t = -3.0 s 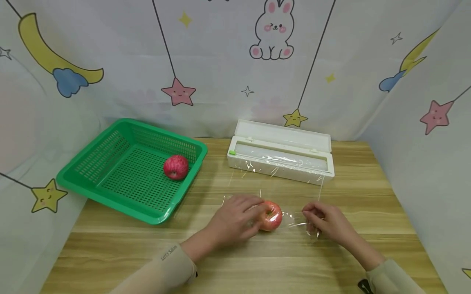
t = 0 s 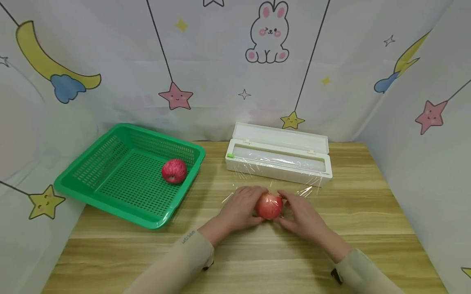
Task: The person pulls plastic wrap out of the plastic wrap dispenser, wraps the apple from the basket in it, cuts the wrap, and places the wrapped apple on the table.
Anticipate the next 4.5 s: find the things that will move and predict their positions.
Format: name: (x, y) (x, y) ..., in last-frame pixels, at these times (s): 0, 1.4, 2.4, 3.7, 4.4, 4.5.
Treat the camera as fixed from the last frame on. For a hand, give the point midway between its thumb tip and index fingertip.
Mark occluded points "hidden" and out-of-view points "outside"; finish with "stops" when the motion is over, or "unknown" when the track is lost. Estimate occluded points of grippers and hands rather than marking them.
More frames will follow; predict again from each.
red-yellow apple: (269, 206) (275, 190) (276, 186) (280, 180) (282, 175) (280, 179)
clear plastic wrap sheet: (272, 192) (278, 187) (280, 184) (283, 179) (285, 175) (283, 179)
left hand: (261, 204) (268, 187) (273, 180) (275, 172) (276, 166) (274, 169)
right hand: (272, 204) (279, 190) (277, 182) (284, 174) (288, 169) (286, 173)

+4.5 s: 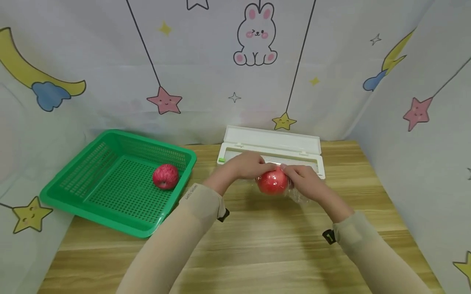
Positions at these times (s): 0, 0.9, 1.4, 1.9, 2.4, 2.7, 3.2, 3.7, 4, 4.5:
red-yellow apple: (272, 180) (267, 193) stops
clear plastic wrap sheet: (275, 180) (269, 192) (269, 192) (269, 193) (261, 195) stops
left hand: (266, 171) (260, 184) (261, 185) (261, 183) (251, 179) (239, 173) (222, 158) stops
right hand: (278, 174) (270, 189) (268, 188) (269, 188) (274, 185) (269, 178) (244, 165) (227, 159) (223, 161) (220, 161)

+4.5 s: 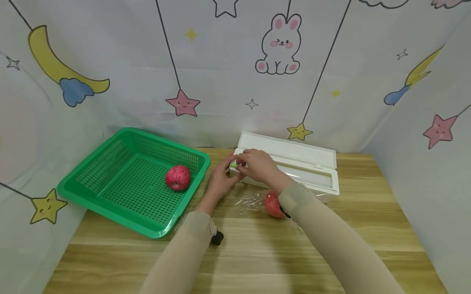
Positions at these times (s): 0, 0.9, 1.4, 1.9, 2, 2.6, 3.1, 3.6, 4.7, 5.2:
green slide cutter of the dispenser: (234, 165) (235, 166) (239, 166) (248, 168) (250, 169) (269, 174) (281, 177) (301, 181) (311, 183) (312, 183)
right hand: (233, 166) (235, 164) (240, 167) (248, 169) (250, 169) (269, 174) (281, 177) (299, 182) (309, 184) (307, 183)

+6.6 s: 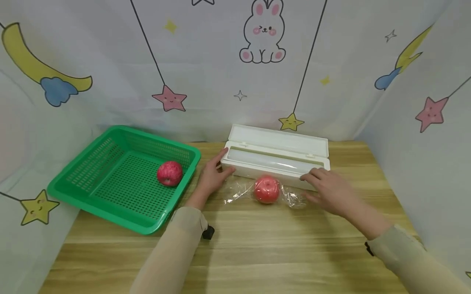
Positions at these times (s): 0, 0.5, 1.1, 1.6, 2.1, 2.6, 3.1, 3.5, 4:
red-yellow apple: (267, 189) (267, 189) (266, 192) (267, 202) (269, 202) (268, 202) (268, 202) (270, 201) (267, 204)
clear plastic wrap sheet: (266, 191) (260, 189) (264, 192) (266, 202) (270, 203) (269, 202) (270, 202) (271, 201) (268, 204)
left hand: (227, 157) (232, 162) (257, 186) (260, 195) (262, 201) (260, 198) (263, 198) (261, 199) (260, 203)
right hand: (296, 186) (263, 192) (262, 191) (263, 203) (269, 197) (272, 202) stops

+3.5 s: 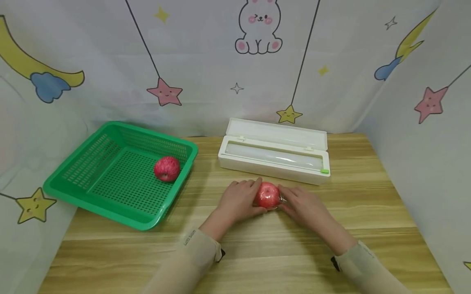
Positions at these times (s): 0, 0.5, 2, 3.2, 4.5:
red-yellow apple: (268, 196) (265, 199) (256, 188) (261, 186) (262, 184)
clear plastic wrap sheet: (269, 196) (266, 199) (256, 188) (261, 186) (262, 185)
left hand: (259, 194) (259, 198) (248, 188) (253, 186) (255, 184)
right hand: (273, 196) (273, 196) (260, 180) (272, 171) (273, 169)

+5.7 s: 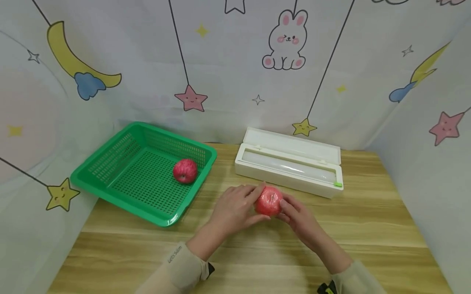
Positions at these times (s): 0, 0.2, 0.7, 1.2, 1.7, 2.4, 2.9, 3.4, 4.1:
left hand: (263, 200) (263, 201) (257, 200) (244, 199) (263, 203) (255, 197) (252, 195) (249, 192) (249, 188)

